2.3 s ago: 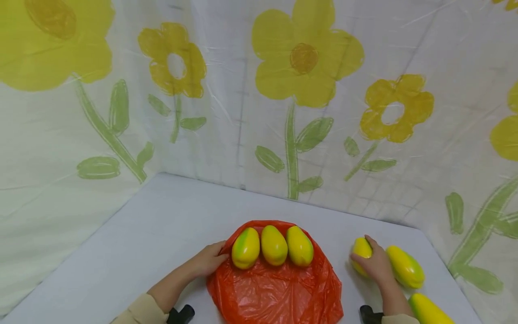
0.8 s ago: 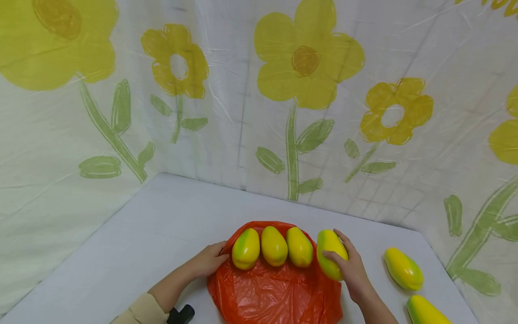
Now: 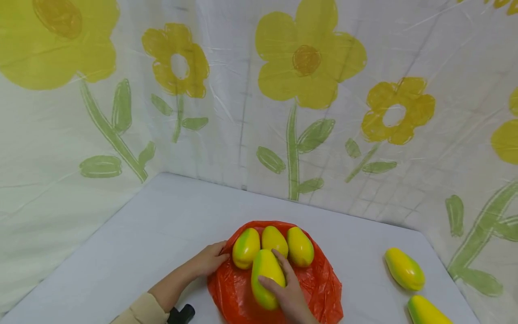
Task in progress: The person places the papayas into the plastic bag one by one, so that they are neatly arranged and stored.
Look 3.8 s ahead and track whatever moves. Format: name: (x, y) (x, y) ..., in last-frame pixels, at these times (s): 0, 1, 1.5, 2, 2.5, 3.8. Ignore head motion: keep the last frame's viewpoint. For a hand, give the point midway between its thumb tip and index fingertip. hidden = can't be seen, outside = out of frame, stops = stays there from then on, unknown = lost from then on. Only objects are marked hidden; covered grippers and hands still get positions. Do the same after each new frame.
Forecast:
yellow-green papaya: (268, 280) (238, 296) (237, 296) (237, 295) (241, 295) (250, 294)
right hand: (265, 260) (235, 281) (236, 281) (235, 280) (239, 277) (320, 264)

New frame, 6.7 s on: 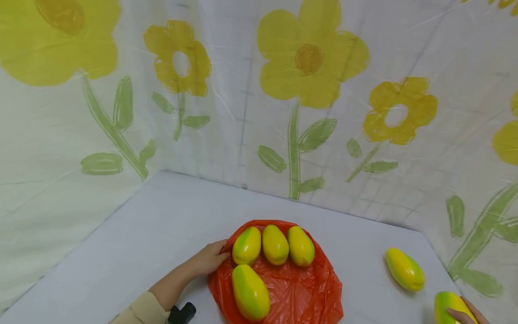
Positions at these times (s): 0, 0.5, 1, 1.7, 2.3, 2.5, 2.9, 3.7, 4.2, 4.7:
yellow-green papaya: hidden hidden hidden (356, 278) (308, 277) (300, 281) (288, 286) (275, 294) stops

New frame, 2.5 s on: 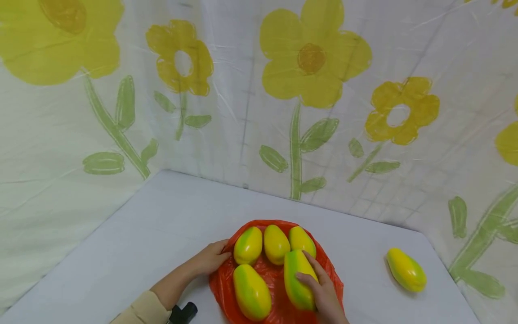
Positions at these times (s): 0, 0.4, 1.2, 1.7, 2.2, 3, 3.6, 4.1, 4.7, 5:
yellow-green papaya: (301, 281) (289, 286) (276, 294) stops
right hand: (297, 260) (285, 266) (275, 276) (271, 278) (286, 271) (349, 249) (386, 243) (402, 242) (396, 252) (395, 256)

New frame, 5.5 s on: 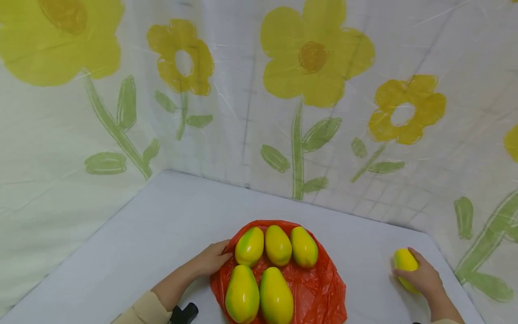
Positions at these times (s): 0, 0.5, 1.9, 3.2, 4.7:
yellow-green papaya: (408, 270) (404, 268) (373, 266) (330, 292) (310, 299)
right hand: (399, 259) (397, 257) (365, 249) (326, 275) (307, 285)

